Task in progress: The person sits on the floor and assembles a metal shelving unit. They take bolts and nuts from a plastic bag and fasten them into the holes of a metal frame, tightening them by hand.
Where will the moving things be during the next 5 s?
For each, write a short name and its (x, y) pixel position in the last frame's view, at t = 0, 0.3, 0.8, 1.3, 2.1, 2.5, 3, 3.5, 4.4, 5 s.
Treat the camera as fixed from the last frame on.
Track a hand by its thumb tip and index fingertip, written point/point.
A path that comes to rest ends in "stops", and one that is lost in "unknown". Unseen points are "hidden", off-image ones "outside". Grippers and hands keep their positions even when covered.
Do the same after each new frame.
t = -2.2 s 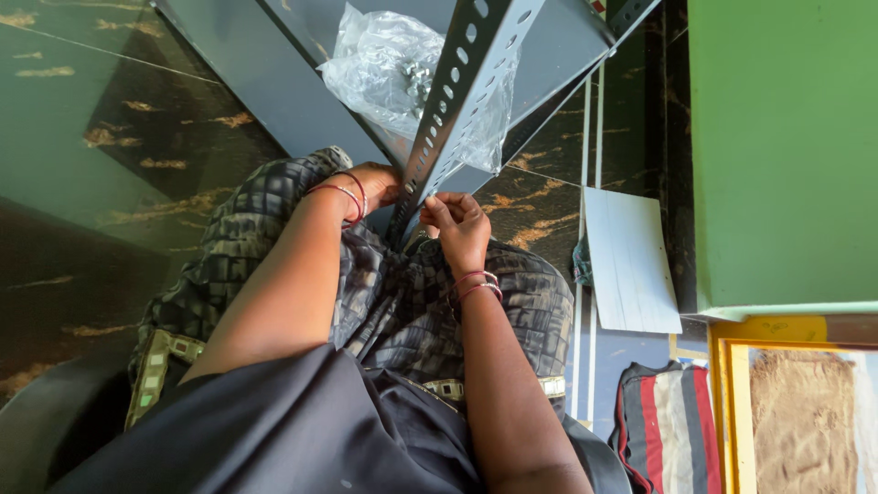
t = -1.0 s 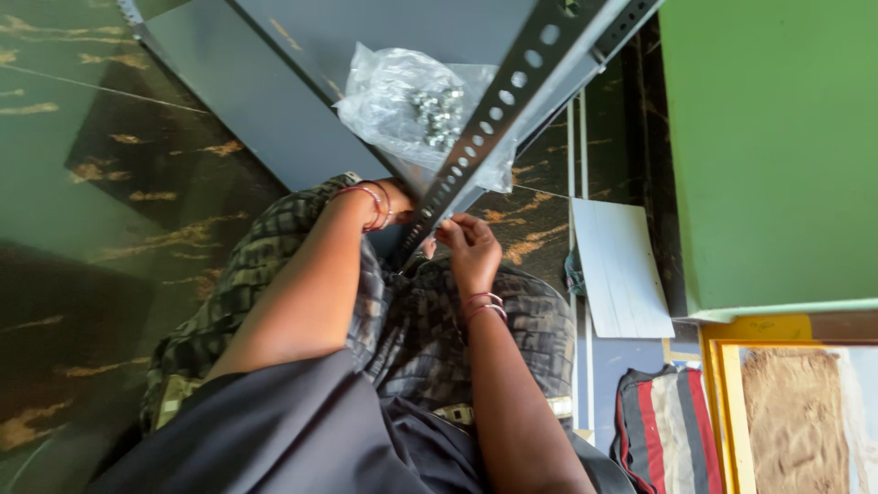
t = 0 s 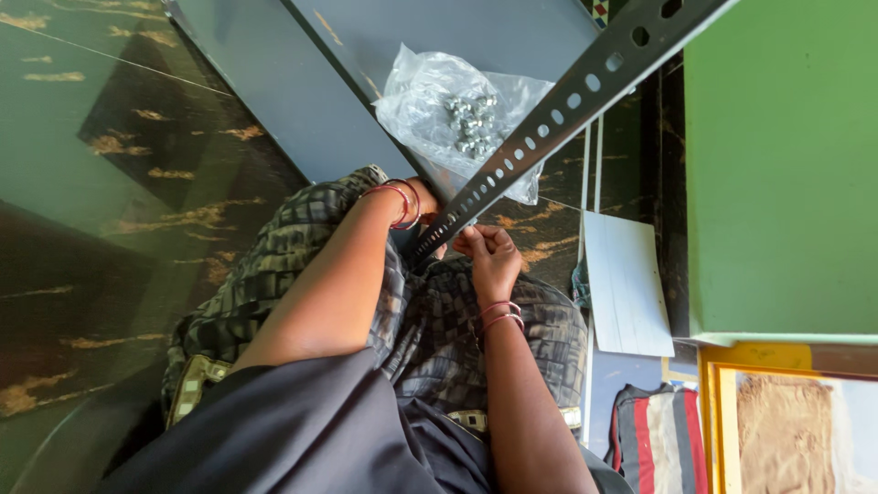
left hand: (441, 229)/(431, 224) (448, 222)/(439, 221) (447, 223)/(441, 220) (448, 222)/(441, 220) (447, 216)/(447, 215) (445, 219)/(440, 218) (442, 223)/(436, 222) (449, 222)/(446, 219) (450, 221)/(450, 215) (444, 224)/(429, 219)

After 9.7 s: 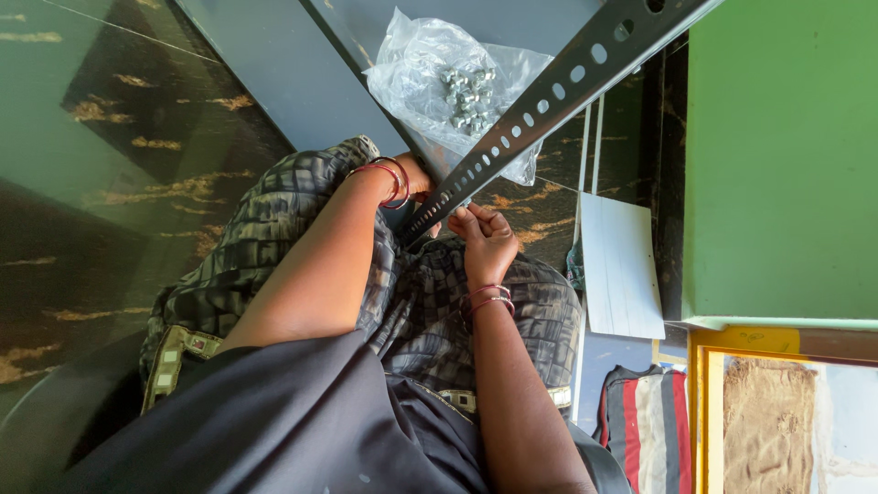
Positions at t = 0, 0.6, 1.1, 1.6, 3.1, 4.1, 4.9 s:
left hand: (435, 208)/(424, 201) (436, 218)/(419, 201) (435, 217)/(422, 202) (435, 224)/(426, 206) (429, 224)/(412, 201) (444, 203)/(436, 201) (442, 210)/(431, 206)

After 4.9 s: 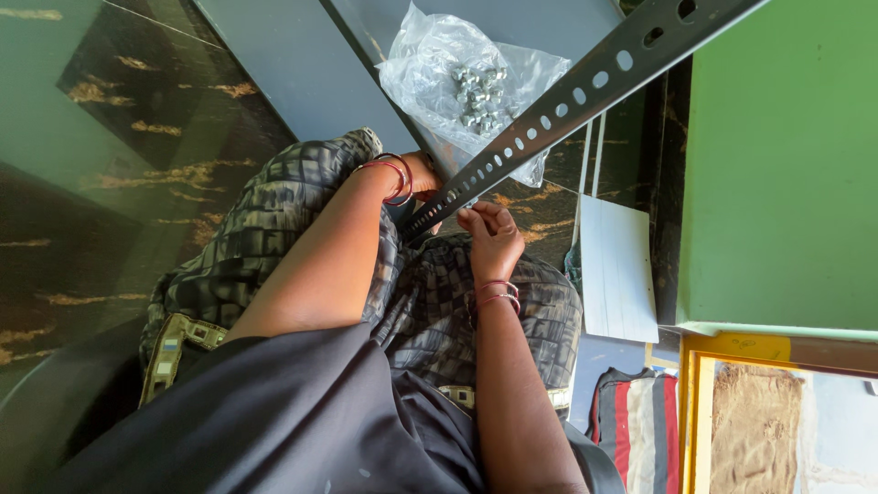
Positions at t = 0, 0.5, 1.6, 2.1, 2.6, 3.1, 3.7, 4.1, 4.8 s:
left hand: (447, 207)/(436, 203) (450, 202)/(447, 200) (446, 191)/(445, 185) (453, 196)/(451, 189) (441, 212)/(441, 193) (446, 195)/(437, 191) (447, 203)/(440, 195) (447, 206)/(436, 199) (440, 204)/(428, 193)

